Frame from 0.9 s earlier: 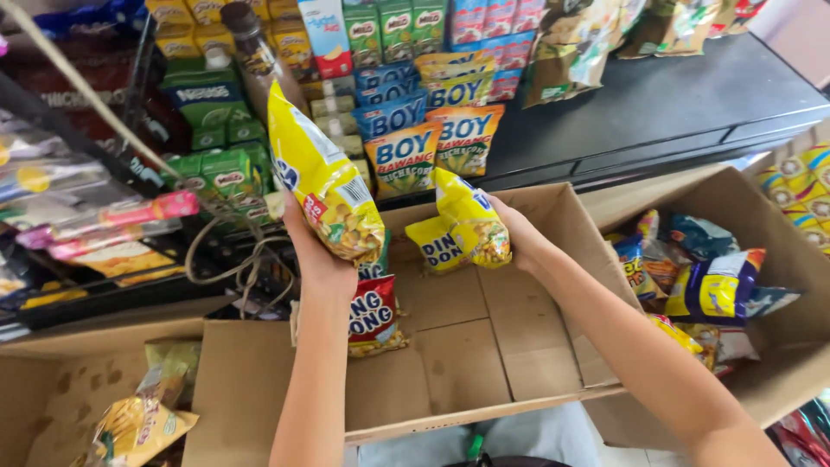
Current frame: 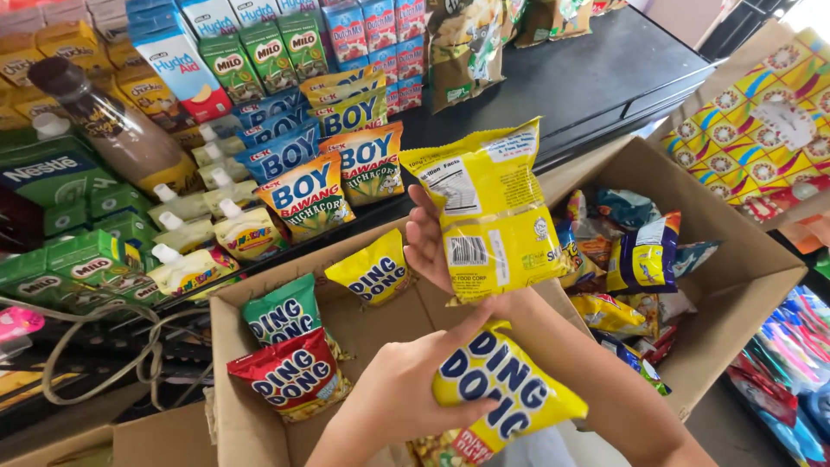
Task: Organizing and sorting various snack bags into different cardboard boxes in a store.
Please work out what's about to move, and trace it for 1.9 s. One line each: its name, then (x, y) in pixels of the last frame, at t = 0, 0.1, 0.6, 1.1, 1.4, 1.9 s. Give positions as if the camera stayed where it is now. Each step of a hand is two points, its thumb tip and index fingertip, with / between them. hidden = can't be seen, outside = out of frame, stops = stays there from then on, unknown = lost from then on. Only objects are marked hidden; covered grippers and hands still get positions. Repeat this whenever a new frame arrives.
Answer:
yellow Ding Dong snack bag: (490, 211) (492, 214) (486, 213) (495, 213) (498, 215) (523, 210)
left hand: (489, 412)/(486, 306) (495, 403)/(492, 303) (495, 394)/(480, 288) (505, 394)/(501, 292) (505, 392)/(501, 281) (526, 395)/(521, 273)
right hand: (468, 193)/(414, 189) (474, 195)/(414, 187) (466, 193)/(408, 179) (496, 189)/(423, 175) (494, 188)/(422, 175) (517, 180)/(449, 162)

